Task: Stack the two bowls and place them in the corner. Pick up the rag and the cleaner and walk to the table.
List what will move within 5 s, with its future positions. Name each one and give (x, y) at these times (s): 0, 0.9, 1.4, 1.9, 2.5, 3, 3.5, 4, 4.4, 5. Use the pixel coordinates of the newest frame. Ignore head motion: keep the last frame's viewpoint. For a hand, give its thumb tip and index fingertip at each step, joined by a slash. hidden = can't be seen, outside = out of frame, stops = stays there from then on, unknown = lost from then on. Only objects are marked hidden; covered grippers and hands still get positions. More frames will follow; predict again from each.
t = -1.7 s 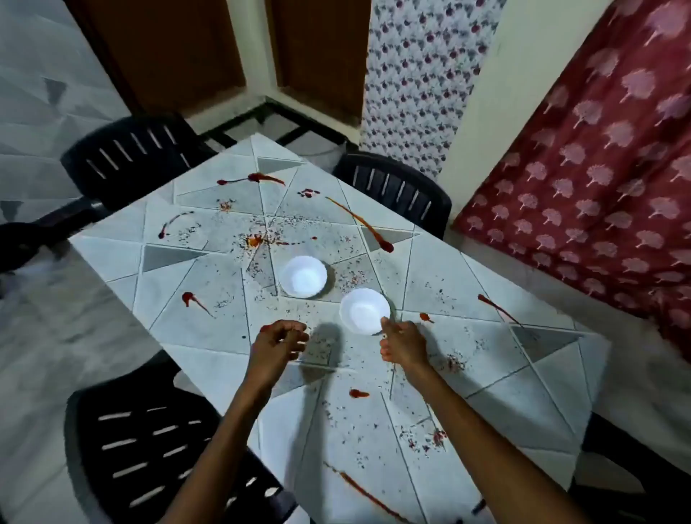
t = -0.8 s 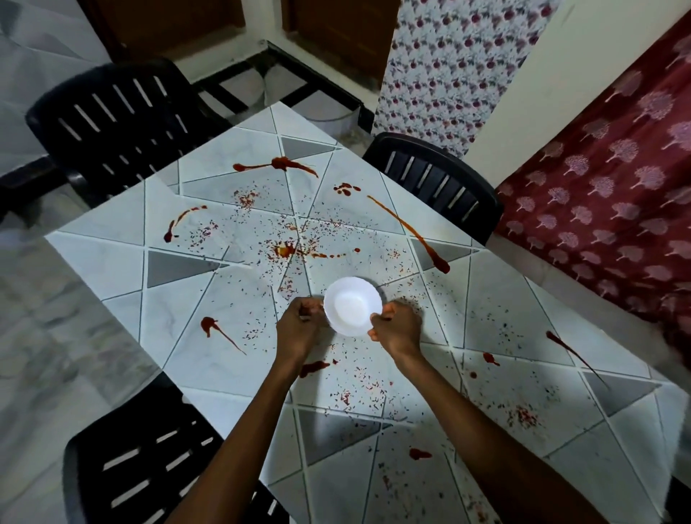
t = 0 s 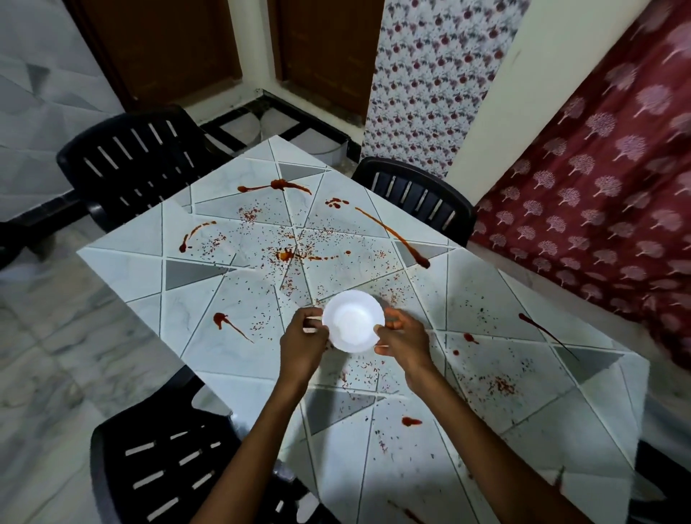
white bowl: (353, 321) outside outside outside outside outside outside outside stops
left hand: (323, 329)/(324, 313) outside outside outside outside outside outside outside outside outside
right hand: (377, 328)/(383, 311) outside outside outside outside outside outside outside outside outside

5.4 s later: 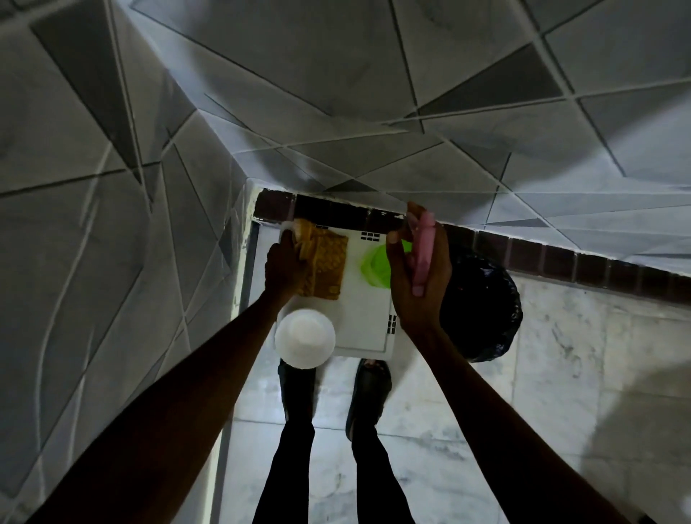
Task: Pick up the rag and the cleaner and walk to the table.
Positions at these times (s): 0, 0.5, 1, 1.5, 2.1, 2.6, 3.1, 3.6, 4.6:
yellow-brown patterned rag: (318, 260) (345, 243) hidden hidden hidden hidden hidden hidden hidden
green spray bottle with pink trigger: (393, 263) (451, 301) outside hidden hidden hidden hidden hidden hidden
left hand: (313, 254)/(296, 247) (352, 239)/(324, 215) unknown
right hand: (396, 236)/(415, 209) (485, 257)/(524, 221) unknown

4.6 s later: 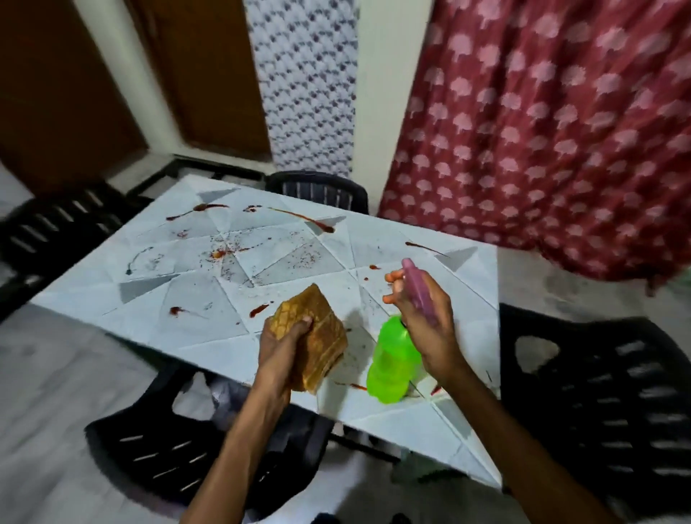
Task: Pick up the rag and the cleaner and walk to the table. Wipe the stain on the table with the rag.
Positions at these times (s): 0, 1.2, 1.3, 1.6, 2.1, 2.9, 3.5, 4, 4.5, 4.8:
yellow-brown patterned rag: (310, 337) (109, 281) (112, 286) (119, 287) (224, 280) (458, 293) (474, 278) (488, 286) (438, 258) (375, 258)
green spray bottle with pink trigger: (396, 352) (183, 249) (182, 251) (188, 251) (202, 262) stops
left hand: (313, 316)/(297, 311) (110, 265)/(94, 270) (114, 272)/(97, 276) (121, 276)/(105, 278) (211, 256)/(215, 260) (438, 270)/(447, 276) (466, 269)/(459, 270) (440, 275)/(430, 278) (370, 285)/(348, 263) (367, 292)/(350, 262)
right hand: (394, 282)/(394, 267) (122, 200)/(145, 196) (126, 208)/(148, 196) (149, 228)/(161, 188) (238, 280)/(239, 271) (485, 275)/(467, 276) (503, 273)/(477, 270) (488, 276)/(496, 282) (440, 267)/(441, 257) (378, 266)/(373, 254)

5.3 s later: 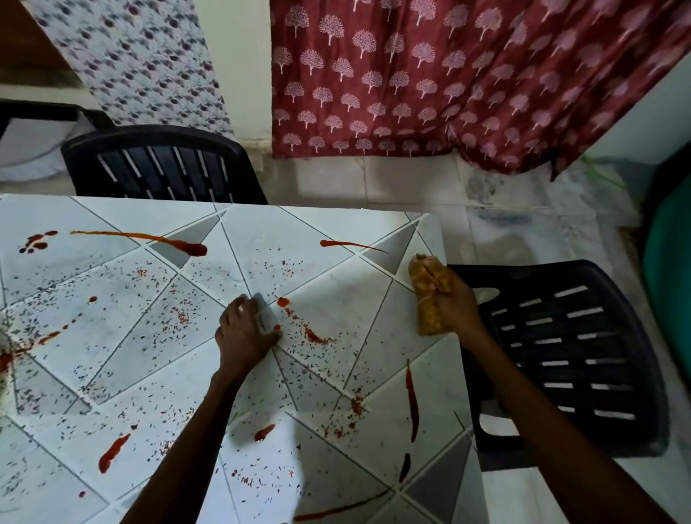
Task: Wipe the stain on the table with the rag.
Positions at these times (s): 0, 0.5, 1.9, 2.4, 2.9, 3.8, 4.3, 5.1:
yellow-brown patterned rag: (430, 294) (301, 317) (323, 276) (234, 283) (294, 240) (355, 320) (249, 337) (468, 376)
left hand: (282, 336)/(248, 300) (240, 333)/(244, 320) (228, 326)/(224, 318) (214, 340)/(210, 325) (211, 349)/(208, 329) (239, 376)/(210, 346) (239, 381)/(211, 348) (338, 404)/(322, 368)
right hand: (428, 292)/(428, 277) (292, 310)/(290, 303) (328, 266)/(323, 255) (236, 292)/(228, 280) (285, 225)/(284, 220) (346, 311)/(353, 295) (241, 319)/(237, 312) (462, 360)/(462, 354)

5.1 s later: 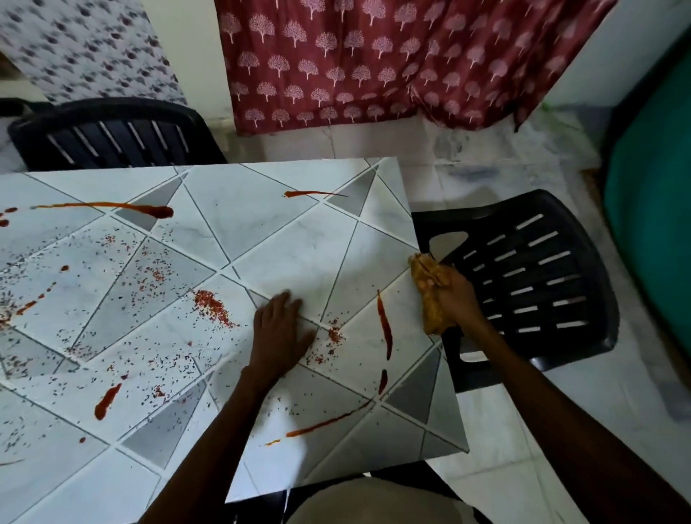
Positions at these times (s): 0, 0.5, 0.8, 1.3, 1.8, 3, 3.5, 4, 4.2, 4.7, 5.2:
yellow-brown patterned rag: (430, 292) (271, 323) (298, 317) (332, 351) (283, 355) (304, 385) (440, 414) (226, 393) (214, 400) (424, 457) (321, 429)
left hand: (315, 332)/(298, 307) (263, 366)/(238, 346) (222, 380)/(197, 365) (215, 382)/(201, 364) (231, 391)/(216, 365) (247, 447)/(223, 423) (243, 461)/(232, 426) (193, 473)/(181, 433) (185, 467)/(175, 435) (210, 453)/(210, 429) (200, 462)/(190, 427)
right hand: (422, 277)/(424, 275) (267, 317)/(260, 304) (300, 313)/(293, 304) (323, 333)/(327, 326) (280, 346)/(285, 328) (301, 378)/(295, 360) (442, 406)/(441, 396) (222, 394)/(226, 378) (205, 397)/(213, 382) (429, 452)/(426, 439) (323, 424)/(325, 409)

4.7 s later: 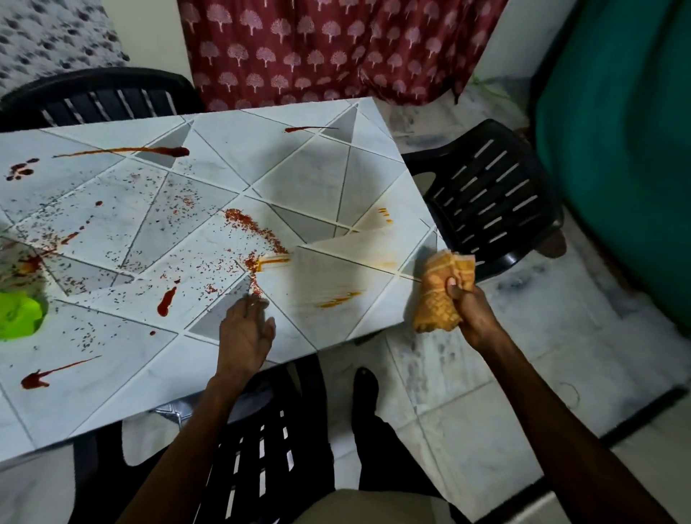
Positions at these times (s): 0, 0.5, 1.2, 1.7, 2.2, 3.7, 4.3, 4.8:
yellow-brown patterned rag: (442, 291) (357, 293) (341, 253) (212, 239) (230, 200) (202, 162) (111, 199) (182, 183)
left hand: (271, 320)/(265, 308) (262, 333)/(246, 310) (231, 313)/(221, 297) (172, 263)/(144, 250) (157, 259)/(130, 255) (136, 256)/(115, 251) (131, 265)/(111, 245) (130, 256)/(107, 240)
right hand: (445, 282)/(440, 281) (359, 284)/(356, 280) (345, 239)/(346, 237) (212, 229)/(210, 218) (224, 188)/(223, 189) (186, 139)/(195, 151) (100, 188)/(95, 188) (174, 164)/(176, 168)

